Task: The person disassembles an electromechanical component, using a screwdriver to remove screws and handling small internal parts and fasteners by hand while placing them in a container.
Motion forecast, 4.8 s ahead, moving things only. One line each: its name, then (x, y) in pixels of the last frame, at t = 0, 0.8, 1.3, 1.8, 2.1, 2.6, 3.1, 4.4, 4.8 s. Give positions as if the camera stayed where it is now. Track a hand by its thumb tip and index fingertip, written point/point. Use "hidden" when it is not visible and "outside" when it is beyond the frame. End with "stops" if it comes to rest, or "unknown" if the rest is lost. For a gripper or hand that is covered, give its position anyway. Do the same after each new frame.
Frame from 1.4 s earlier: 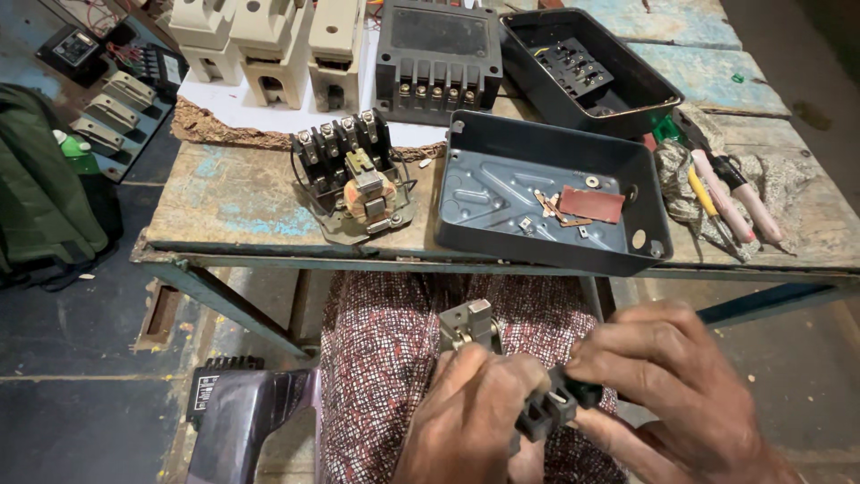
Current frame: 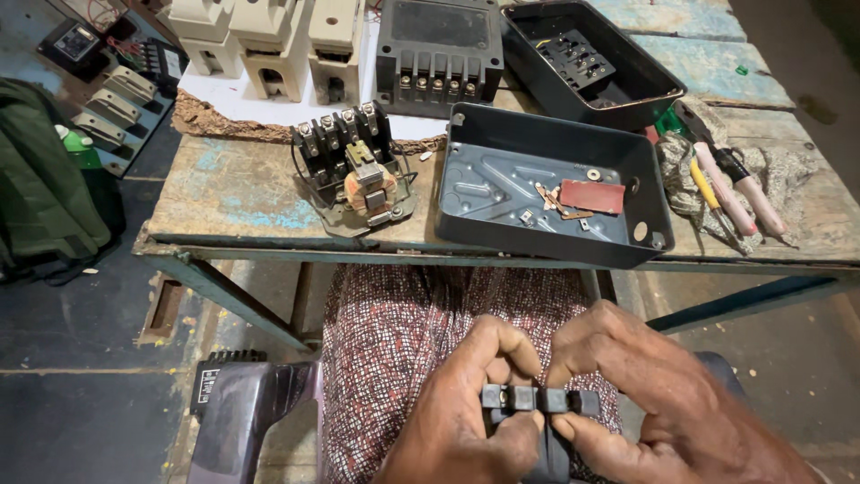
black plastic contact carrier block: (540, 410) (535, 403) (534, 405) (535, 405) (533, 404) (534, 408) (528, 402) (523, 402) (520, 398)
left hand: (520, 425)/(528, 376) (513, 422)/(526, 372) (512, 422)/(525, 372) (514, 424)/(522, 370) (508, 425)/(521, 366) (505, 427)/(523, 368) (502, 418)/(516, 366) (508, 410)/(508, 355) (504, 408)/(510, 353)
right hand: (565, 426)/(559, 386) (555, 415)/(554, 375) (548, 424)/(549, 380) (545, 423)/(556, 375) (549, 418)/(549, 376) (555, 417)/(554, 375) (549, 413)/(546, 371) (545, 422)/(537, 363) (535, 418)/(531, 366)

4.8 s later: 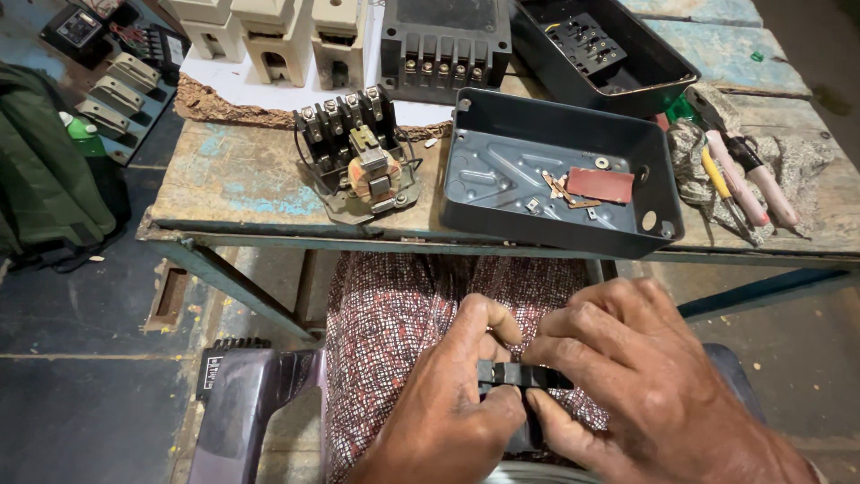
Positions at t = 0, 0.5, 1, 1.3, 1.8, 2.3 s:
left hand: (508, 396)/(514, 341) (510, 392)/(517, 341) (526, 399)/(536, 378) (527, 397)/(538, 380) (527, 380)/(533, 363) (522, 381)/(529, 362)
right hand: (539, 406)/(536, 354) (533, 400)/(544, 356) (537, 405)/(540, 343) (555, 396)/(546, 359) (550, 375)/(534, 354) (542, 385)/(534, 345)

